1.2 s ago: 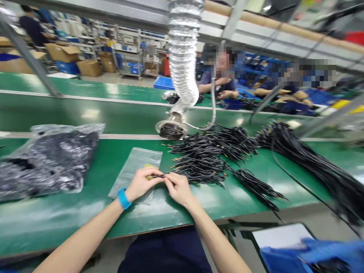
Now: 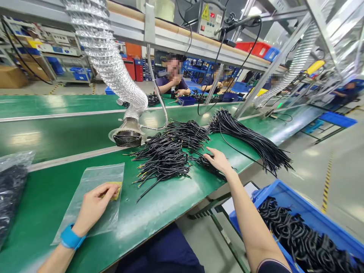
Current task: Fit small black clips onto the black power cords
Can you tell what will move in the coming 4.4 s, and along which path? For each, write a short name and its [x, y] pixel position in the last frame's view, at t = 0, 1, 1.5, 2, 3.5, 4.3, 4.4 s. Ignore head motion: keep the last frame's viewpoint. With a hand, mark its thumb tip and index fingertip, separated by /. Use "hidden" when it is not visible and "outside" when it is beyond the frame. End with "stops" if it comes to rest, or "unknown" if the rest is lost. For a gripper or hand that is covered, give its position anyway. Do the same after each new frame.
bunch of coiled black cords with clips: [212, 166] [207, 169] [233, 155] [230, 148] hidden hidden hidden
small black clip: hidden hidden hidden hidden outside outside [38, 185]
left hand: [118, 186]/[119, 189] [120, 189]/[120, 191] [113, 188]/[112, 189] [113, 187]/[111, 187] outside outside [36, 181]/[46, 178]
right hand: [204, 153]/[204, 149] [205, 177]/[209, 168] [228, 158]/[231, 158] [224, 147]/[234, 150] [117, 192]/[114, 189] [118, 191]/[118, 191] [120, 188]/[119, 187]

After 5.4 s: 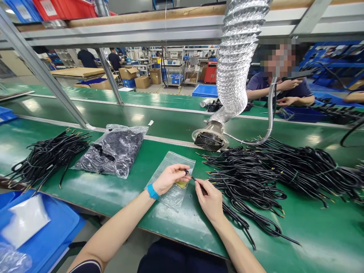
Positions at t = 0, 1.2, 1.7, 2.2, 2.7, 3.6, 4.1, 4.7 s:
coiled black power cord: [232, 215] [233, 211] [232, 211] [234, 209] [259, 219] hidden hidden hidden
small black clip: [187, 172] [190, 182] [193, 184] [192, 188] [211, 189] hidden hidden hidden
coiled black power cord: hidden hidden hidden hidden hidden hidden [241, 203] [230, 209]
left hand: [188, 173]/[189, 168] [192, 185]/[192, 181] [196, 185]/[196, 183] [196, 190]/[197, 188] [194, 190]/[194, 174] [182, 170]/[183, 172] [115, 155]/[119, 155] [117, 155]/[115, 158]
right hand: [197, 183]/[193, 181] [196, 184]/[192, 188] [197, 185]/[191, 186] [197, 187]/[193, 192] [216, 192]/[210, 194] [351, 201]/[350, 199] [219, 190]/[218, 189] [191, 184]/[186, 182]

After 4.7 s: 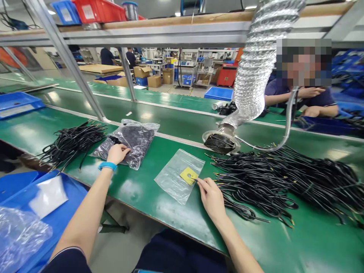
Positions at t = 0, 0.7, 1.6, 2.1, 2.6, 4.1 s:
coiled black power cord: [238, 209] [236, 206] [242, 205] [240, 208] [244, 208] [250, 203]
small black clip: [128, 149] [157, 145] [199, 170] [198, 171] [199, 176] [204, 187]
left hand: [130, 148]/[128, 150] [159, 144]/[158, 142] [200, 170]/[202, 165] [199, 173]/[201, 166] [200, 177]/[202, 173] [200, 187]/[209, 177]
right hand: [199, 182]/[194, 179] [199, 180]/[196, 180] [205, 181]/[202, 179] [203, 182]/[200, 180] [205, 182]/[200, 181] [208, 187]/[201, 191]

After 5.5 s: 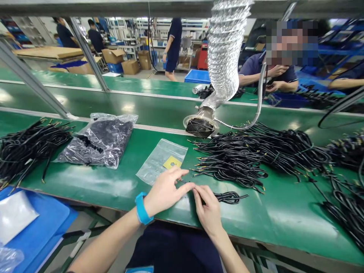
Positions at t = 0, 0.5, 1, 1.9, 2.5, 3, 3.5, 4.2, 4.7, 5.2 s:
coiled black power cord: [225, 197] [225, 195] [231, 205] stops
small black clip: hidden [193, 189] [188, 195] [189, 200] stops
coiled black power cord: hidden hidden hidden [263, 171] [229, 175] [222, 174] [220, 172] [237, 180] [236, 177] [239, 175]
left hand: [193, 181]/[191, 170] [197, 190]/[197, 188] [191, 197]/[195, 195] [193, 204]/[190, 198] [193, 207]/[188, 199] [149, 169]/[147, 168] [106, 148]/[105, 148] [106, 148]/[102, 151] unknown
right hand: [195, 189]/[189, 184] [197, 189]/[191, 192] [209, 195]/[203, 187] [271, 138]/[268, 141] [181, 164]/[178, 165] [181, 167]/[180, 168] [181, 166]/[182, 165] [186, 162]/[182, 163] [188, 161]/[183, 161] [190, 160]/[185, 162]

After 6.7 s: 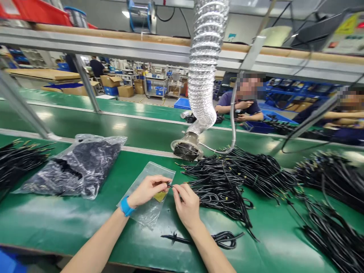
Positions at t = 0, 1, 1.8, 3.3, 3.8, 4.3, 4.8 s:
coiled black power cord: [219, 203] [219, 204] [217, 204] [225, 205] [226, 204] [212, 227] [215, 225]
small black clip: [169, 184] [175, 191] [174, 188] [173, 190] [170, 186] [181, 226] hidden
left hand: [170, 186]/[174, 183] [174, 193]/[175, 189] [173, 191]/[173, 184] [174, 192]/[173, 190] [172, 188]/[169, 185] [186, 231]/[186, 221] [196, 257]/[202, 231]
right hand: [176, 188]/[171, 187] [176, 189]/[174, 199] [176, 188]/[171, 192] [176, 192]/[172, 193] [185, 193]/[194, 196] [217, 210]/[217, 209] [229, 170]/[226, 176]

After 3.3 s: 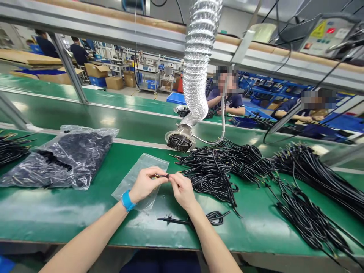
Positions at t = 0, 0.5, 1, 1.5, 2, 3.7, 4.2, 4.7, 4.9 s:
coiled black power cord: [213, 190] [214, 188] [201, 210] stops
small black clip: [167, 176] [164, 172] [174, 208] hidden hidden [180, 214] stops
coiled black power cord: hidden hidden hidden [225, 174] [209, 187] [204, 194] [198, 193] [206, 196] [210, 194]
left hand: [168, 178]/[167, 177] [166, 175]/[163, 172] [179, 212]/[179, 204] [187, 234]/[193, 212] [190, 236]/[191, 213] unknown
right hand: [170, 178]/[165, 180] [178, 178]/[187, 181] [206, 192]/[206, 192] [217, 158]/[214, 163] [183, 171]/[178, 167] [172, 172]/[168, 173] [168, 172]/[167, 172] [188, 168]/[181, 169] [191, 166]/[183, 170]

